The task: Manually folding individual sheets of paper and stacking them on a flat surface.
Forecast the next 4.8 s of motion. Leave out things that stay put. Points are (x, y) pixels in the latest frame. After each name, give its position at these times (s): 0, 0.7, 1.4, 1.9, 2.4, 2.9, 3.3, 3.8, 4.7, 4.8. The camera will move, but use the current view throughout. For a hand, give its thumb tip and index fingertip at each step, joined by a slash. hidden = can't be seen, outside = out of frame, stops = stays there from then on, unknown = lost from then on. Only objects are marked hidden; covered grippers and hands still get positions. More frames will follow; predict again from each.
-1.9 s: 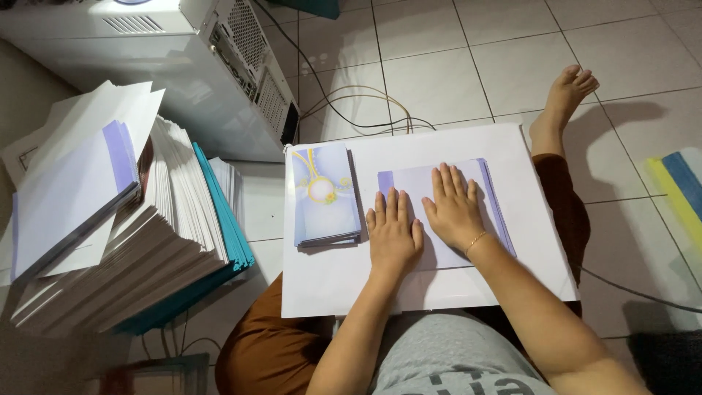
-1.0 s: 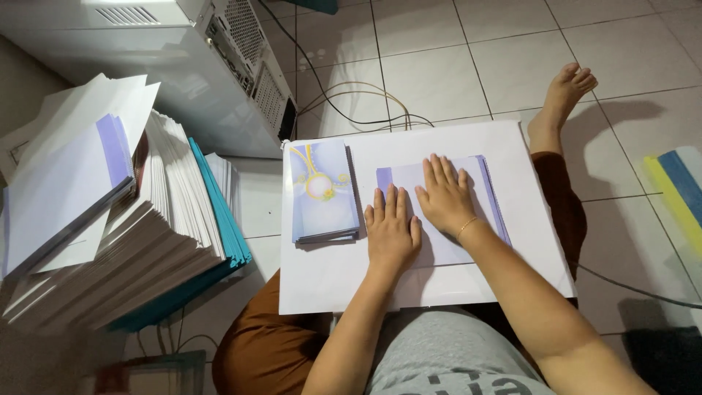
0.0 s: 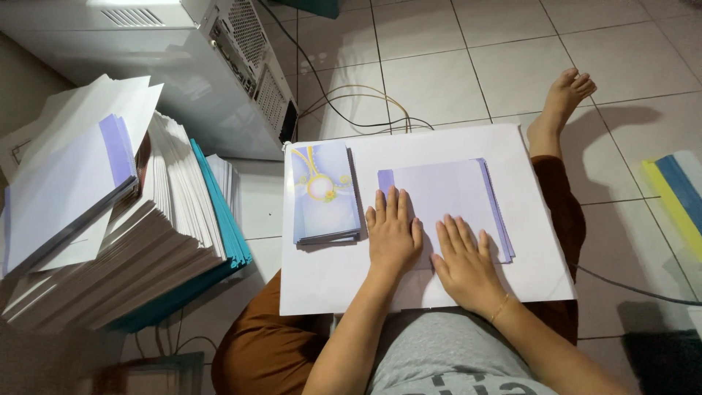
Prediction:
left hand: (416, 220)/(402, 192) (416, 220)/(402, 192) (416, 220)/(403, 193) (417, 221)/(403, 192) (417, 221)/(404, 193) (417, 221)/(403, 192) (417, 221)/(403, 193) (416, 220)/(403, 193) (461, 227)/(435, 199) (467, 207)/(443, 180)
right hand: (433, 256)/(438, 226) (463, 265)/(468, 232) (419, 187)/(427, 162) (454, 273)/(458, 239) (435, 256)/(441, 226) (426, 224)/(434, 196) (480, 257)/(494, 228) (421, 181)/(429, 157) (479, 228)/(487, 201) (482, 228)/(488, 202)

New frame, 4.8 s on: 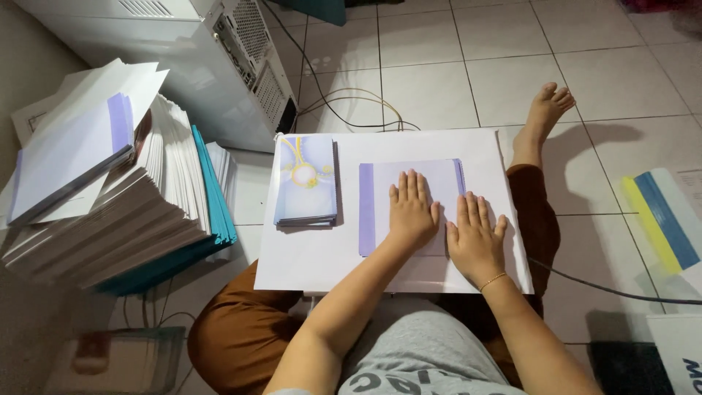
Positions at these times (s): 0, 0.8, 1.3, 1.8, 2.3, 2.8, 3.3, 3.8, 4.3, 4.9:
left hand: (438, 203)/(419, 178) (380, 239)/(361, 212) (436, 182)/(419, 158) (399, 246)/(385, 217) (439, 212)/(423, 184) (440, 241)/(430, 209) (418, 251)/(400, 220) (436, 188)/(421, 165) (380, 249)/(362, 220) (435, 181)/(419, 158)

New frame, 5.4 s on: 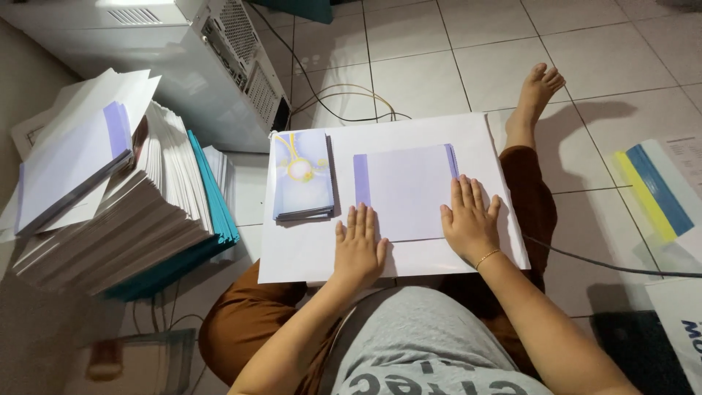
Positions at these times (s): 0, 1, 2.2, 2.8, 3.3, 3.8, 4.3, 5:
lavender folded card with gold ornament: (303, 172) (303, 172) (303, 172) (302, 174) (327, 187) (379, 182) (405, 195) (408, 195)
left hand: (385, 238)/(370, 211) (415, 225)/(400, 198) (400, 215)/(365, 187) (323, 206)/(300, 186) (339, 226)/(322, 207) (358, 208)/(362, 196) (359, 213)/(349, 199) (387, 205)/(382, 179)
right hand: (443, 206)/(453, 183) (444, 207)/(454, 184) (406, 219)/(442, 186) (343, 204)/(348, 183) (334, 219)/(340, 190) (397, 226)/(393, 207) (449, 222)/(442, 206) (396, 199)/(405, 174)

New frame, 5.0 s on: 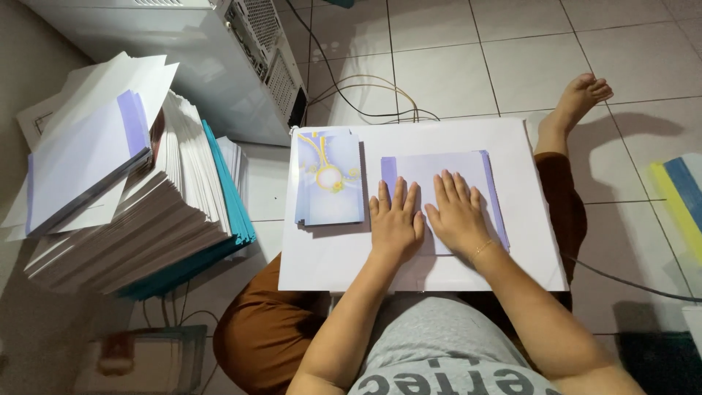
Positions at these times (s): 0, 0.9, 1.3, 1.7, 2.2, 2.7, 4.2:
right hand: (427, 206)/(437, 179) (448, 265)/(456, 229) (423, 171)/(433, 148) (450, 260)/(458, 229) (429, 210)/(439, 184) (435, 237)/(442, 207) (483, 261)/(500, 231)

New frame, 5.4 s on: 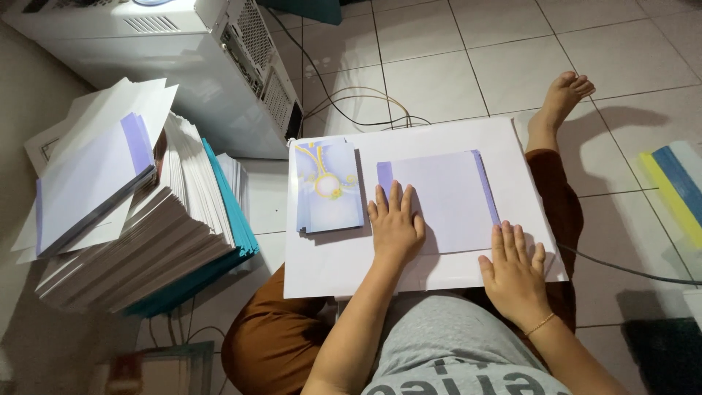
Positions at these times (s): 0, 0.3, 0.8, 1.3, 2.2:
left hand: (416, 218)/(409, 187) (416, 218)/(409, 187) (416, 218)/(409, 188) (430, 212)/(404, 186) (450, 237)/(432, 209)
right hand: (480, 259)/(494, 229) (432, 239)/(433, 211) (424, 209)/(431, 182) (476, 225)/(486, 198) (476, 222)/(486, 196)

